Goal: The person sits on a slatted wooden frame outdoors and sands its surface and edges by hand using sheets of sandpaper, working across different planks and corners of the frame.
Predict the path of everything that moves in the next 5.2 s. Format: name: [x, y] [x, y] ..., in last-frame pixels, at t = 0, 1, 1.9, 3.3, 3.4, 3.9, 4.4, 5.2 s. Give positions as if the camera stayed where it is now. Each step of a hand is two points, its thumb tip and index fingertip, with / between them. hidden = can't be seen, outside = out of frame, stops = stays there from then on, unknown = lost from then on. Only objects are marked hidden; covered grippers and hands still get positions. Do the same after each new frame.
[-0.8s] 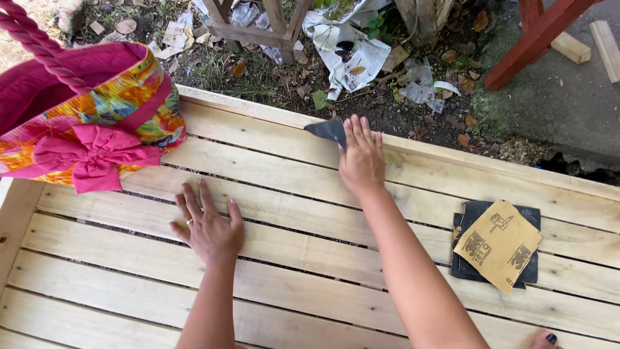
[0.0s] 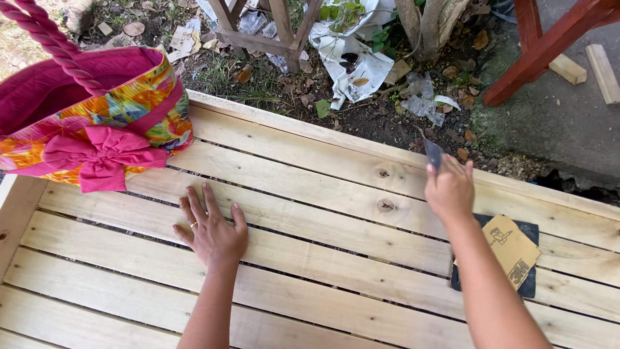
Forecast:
folded piece of sandpaper: [433, 153] [323, 125] [406, 152] [368, 162] [403, 171] [246, 159] [387, 192] [329, 181]
right hand: [425, 160]/[426, 156] [329, 141]/[329, 126] [404, 169]/[411, 145] [387, 165]/[370, 153] [419, 186]/[409, 166] [251, 175]/[240, 150] [384, 212]/[384, 183] [327, 199]/[327, 170]

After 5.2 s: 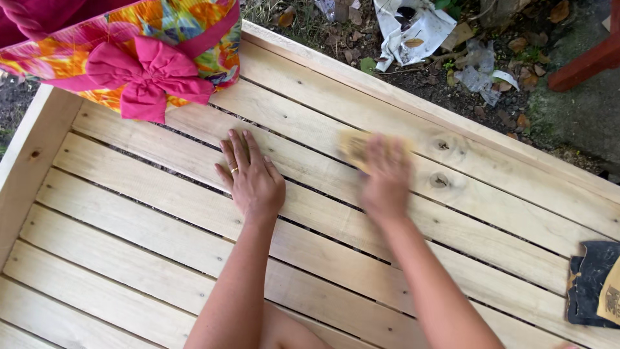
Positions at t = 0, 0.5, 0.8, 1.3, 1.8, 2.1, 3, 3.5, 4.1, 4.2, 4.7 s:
folded piece of sandpaper: [371, 151] [399, 230] [271, 149] [381, 246] [290, 198] [280, 186] [276, 193] [280, 191] [342, 196] [297, 162] [321, 185]
left hand: [265, 162]/[244, 134] [215, 162]/[185, 139] [215, 161]/[194, 136] [204, 170]/[167, 152] [194, 166]/[170, 145] stops
right hand: [366, 170]/[372, 139] [406, 248]/[394, 212] [280, 173]/[270, 143] [388, 262]/[373, 229] [306, 219]/[283, 190] [291, 205]/[278, 176] [290, 209]/[276, 185] [292, 207]/[280, 186] [349, 212]/[337, 182] [311, 182]/[299, 155] [332, 204]/[318, 175]

